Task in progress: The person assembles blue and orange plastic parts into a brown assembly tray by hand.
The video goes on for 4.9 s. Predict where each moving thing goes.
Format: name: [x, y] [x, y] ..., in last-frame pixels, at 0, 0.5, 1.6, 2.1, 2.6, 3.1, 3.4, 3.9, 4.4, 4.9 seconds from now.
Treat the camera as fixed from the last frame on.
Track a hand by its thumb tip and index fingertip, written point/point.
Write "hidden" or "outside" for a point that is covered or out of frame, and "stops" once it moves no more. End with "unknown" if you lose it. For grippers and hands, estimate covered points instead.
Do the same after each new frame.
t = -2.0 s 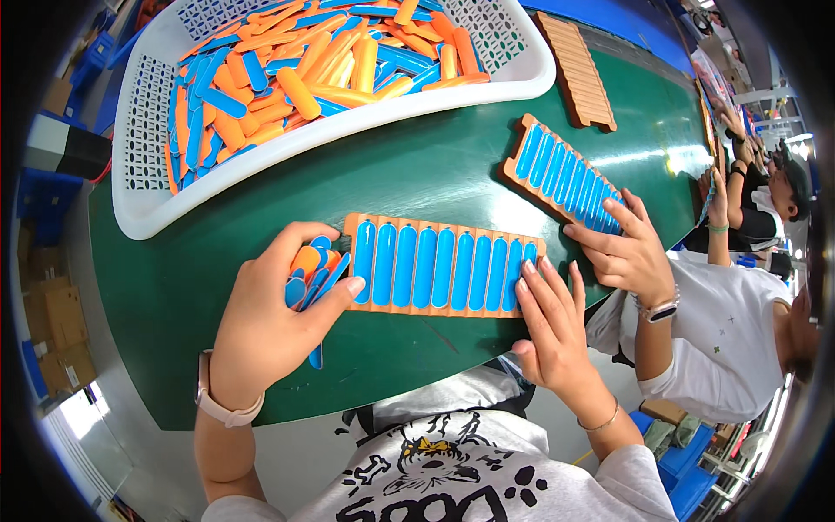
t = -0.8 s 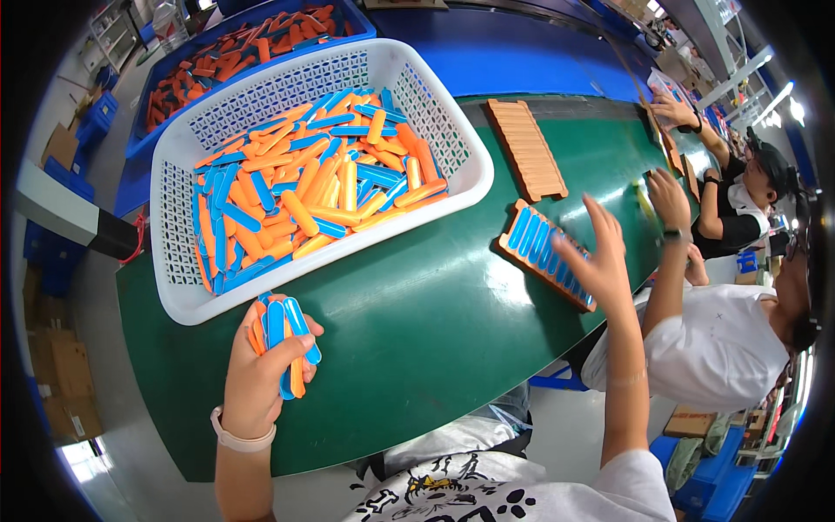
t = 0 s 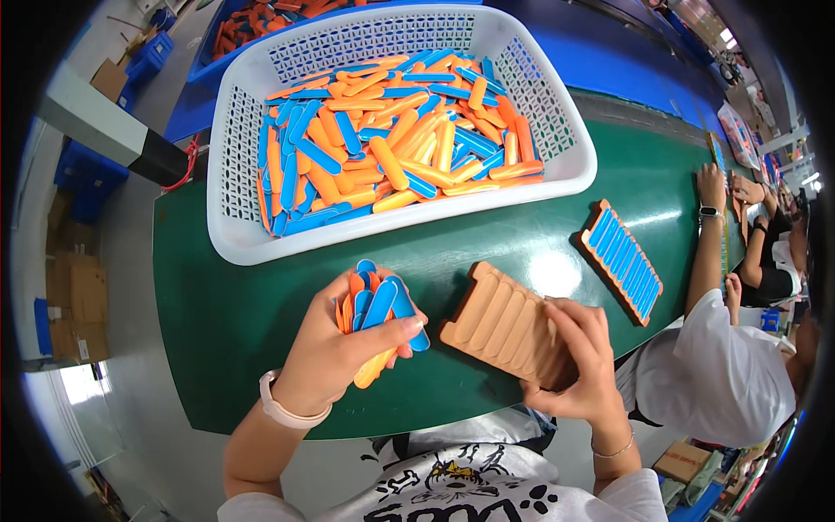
bunch of blue and orange plastic parts: [378, 316] [400, 328] [403, 337] [413, 345] [396, 327] [411, 337] [411, 342] [419, 339] [410, 337] [409, 337]
blue and orange plastic part: hidden hidden hidden [445, 374] [475, 314] [472, 311] stops
blue and orange plastic part: hidden hidden hidden hidden hidden [446, 325] [505, 294] [483, 317] stops
blue and orange plastic part: hidden hidden hidden hidden hidden hidden hidden [448, 365] [501, 324] [500, 326]
left hand: [421, 325]/[399, 291] [443, 341]/[426, 319] [435, 334]/[427, 295] [442, 354]/[450, 313] [425, 312]/[427, 290] [455, 356]/[438, 312] [445, 351]/[442, 303] [459, 359]/[440, 311] [451, 347]/[443, 312] [450, 354]/[435, 308]
right hand: [536, 380]/[550, 308] [446, 347]/[443, 321] [471, 284]/[475, 262] [470, 364]/[462, 337] [489, 292]/[493, 266] [450, 332]/[448, 304] [512, 290]/[520, 274] [466, 355]/[460, 331] [513, 308]/[527, 297] [503, 308]/[514, 281]

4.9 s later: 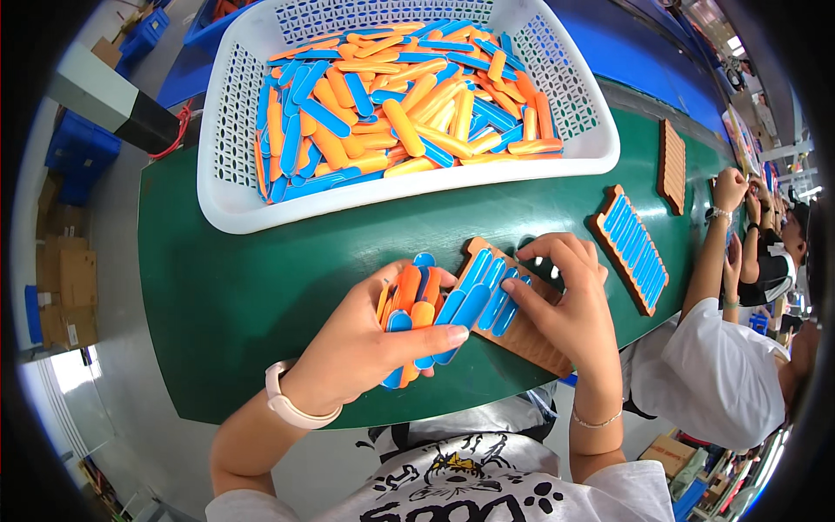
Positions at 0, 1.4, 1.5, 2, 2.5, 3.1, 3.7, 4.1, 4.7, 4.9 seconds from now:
bunch of blue and orange plastic parts: [417, 317] [407, 313] [408, 321] [410, 320] [403, 310] [404, 308] [408, 311] [417, 317] [416, 319] [403, 309]
blue and orange plastic part: hidden [433, 294] [439, 286] [563, 269] [532, 322] stops
blue and orange plastic part: hidden hidden hidden hidden hidden hidden hidden hidden [486, 309] [546, 291]
left hand: [464, 337]/[446, 287] [461, 317]/[438, 273] [466, 319]/[444, 286] [446, 308]/[448, 273] [439, 316]/[436, 273] [434, 316]/[435, 267] [435, 321]/[436, 272] [454, 331]/[445, 280] [472, 322]/[449, 290] [440, 303]/[436, 278]
right hand: [514, 288]/[526, 260] [483, 321]/[478, 309] [474, 316]/[470, 298] [586, 267]/[572, 267] [549, 307]/[563, 289] [544, 310]/[552, 283] [529, 308]/[537, 274] [540, 311]/[549, 275] [486, 322]/[484, 320] [557, 294]/[549, 288]

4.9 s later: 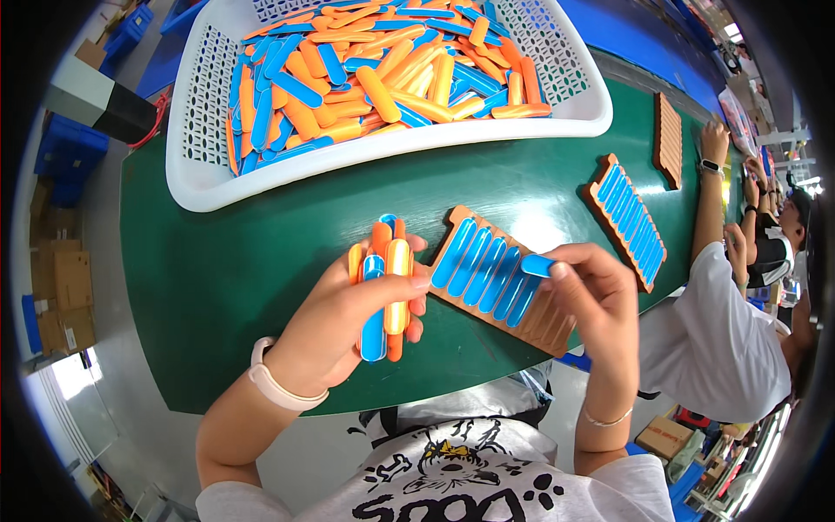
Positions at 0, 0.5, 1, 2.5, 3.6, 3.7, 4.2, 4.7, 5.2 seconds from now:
bunch of blue and orange plastic parts: [384, 287] [395, 290] [409, 301] stops
blue and orange plastic part: [539, 266] [534, 309] hidden [534, 306] stops
blue and orange plastic part: hidden hidden hidden [568, 273] [620, 286] [605, 299] [584, 284] [545, 323] [553, 299]
left hand: [423, 280]/[419, 253] [436, 286]/[428, 265] [448, 306]/[439, 271] [443, 312]/[429, 274] [442, 303]/[429, 274] [441, 298]/[429, 270] [436, 298]/[426, 269] [435, 297]/[426, 268] [441, 302]/[427, 271]
right hand: [551, 269]/[543, 264] [541, 305]/[558, 272] [482, 321]/[504, 286] [584, 285]/[577, 275] [638, 267]/[618, 232] [607, 286]/[589, 252] [597, 285]/[584, 271] [541, 325]/[562, 273] [549, 308]/[569, 268]

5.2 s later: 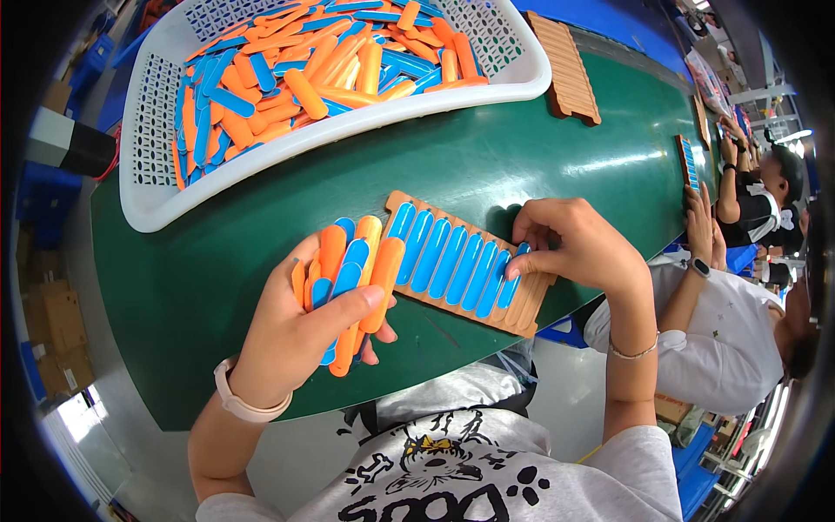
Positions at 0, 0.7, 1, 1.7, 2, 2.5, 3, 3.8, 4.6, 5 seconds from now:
bunch of blue and orange plastic parts: [347, 290] [350, 288] [368, 296] [379, 312] [391, 337] [371, 317] [354, 296] [352, 294] [370, 301] [338, 293]
blue and orange plastic part: [514, 275] [507, 291] stops
blue and orange plastic part: hidden hidden hidden [433, 328] [446, 341] [551, 279] [521, 295] stops
left hand: [382, 290]/[370, 261] [384, 291]/[374, 259] [394, 308]/[382, 268] [424, 356]/[411, 289] [414, 369]/[403, 322] [411, 346]/[387, 295] [390, 329]/[366, 271] [405, 328]/[376, 278] [423, 342]/[392, 296] [391, 313]/[366, 277]
right hand: [511, 286]/[530, 242] [505, 257]/[523, 249] [476, 274]/[494, 246] [443, 341]/[455, 325] [480, 331]/[454, 337] [566, 274]/[562, 272] [524, 290]/[542, 261] [497, 265]/[514, 246] [537, 300]/[540, 294] [504, 349]/[524, 313]

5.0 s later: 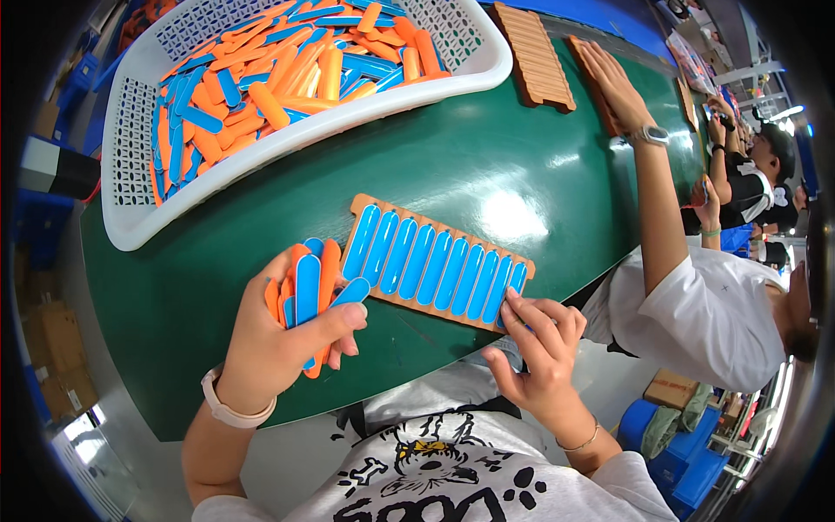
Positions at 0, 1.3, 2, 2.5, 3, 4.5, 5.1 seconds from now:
brown grooved assembly tray: [437, 264] [577, 187] [577, 187] [577, 187] [577, 187] hidden hidden
brown grooved assembly tray: [596, 86] [596, 86] [593, 103] [438, 286] stops
bunch of blue and orange plastic parts: [311, 298] [287, 285] [293, 280] [291, 282] [288, 298] [320, 273] [346, 313]
blue and orange plastic part: hidden hidden hidden hidden [355, 304] [361, 281] [361, 281]
blue and orange plastic part: hidden hidden hidden hidden hidden [407, 245] [397, 261]
left hand: [363, 316]/[339, 281] [314, 261]/[311, 255] [334, 276]/[321, 262] [331, 265]/[314, 267] [351, 321]/[318, 297] [351, 280]/[343, 238] [393, 321]/[386, 290]
right hand: [489, 348]/[506, 310] [598, 169]/[631, 128] [635, 171]/[608, 133] [505, 341]/[494, 258] [355, 320]/[337, 302] [401, 228]/[413, 205] [362, 267]/[357, 252]

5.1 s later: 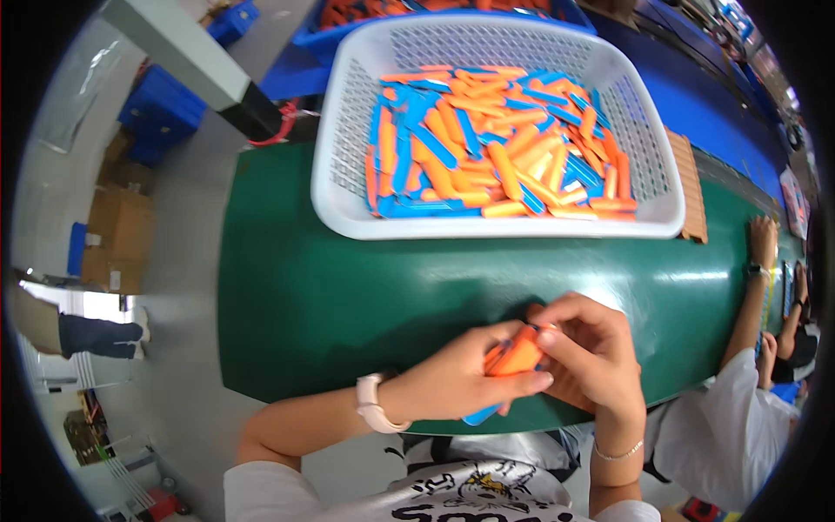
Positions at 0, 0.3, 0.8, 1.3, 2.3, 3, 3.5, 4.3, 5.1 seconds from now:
bunch of blue and orange plastic parts: [509, 365] [509, 349] [481, 332] [498, 380] [487, 349] [488, 352] [477, 345] [486, 342] [469, 333]
blue and orange plastic part: [554, 337] [549, 342] [540, 351] stops
blue and orange plastic part: [524, 350] [552, 335] [559, 345] hidden hidden [550, 359] stops
blue and orange plastic part: hidden hidden hidden hidden [533, 339] [549, 353] [547, 353] [557, 356] [559, 359]
left hand: [549, 383]/[542, 358] [541, 350]/[533, 348] [516, 321]/[511, 323] [531, 382]/[526, 379] [514, 346]/[512, 347] [519, 345]/[518, 336] [514, 332]/[506, 327] [530, 332]/[516, 325] [509, 320]/[495, 318]
right hand: [540, 337]/[537, 323] [566, 332]/[565, 315] [572, 337]/[579, 321] [550, 368]/[544, 341] [544, 360]/[543, 325] [555, 342]/[567, 327] [557, 340]/[562, 323] [570, 342]/[591, 319] [567, 349]/[568, 332]

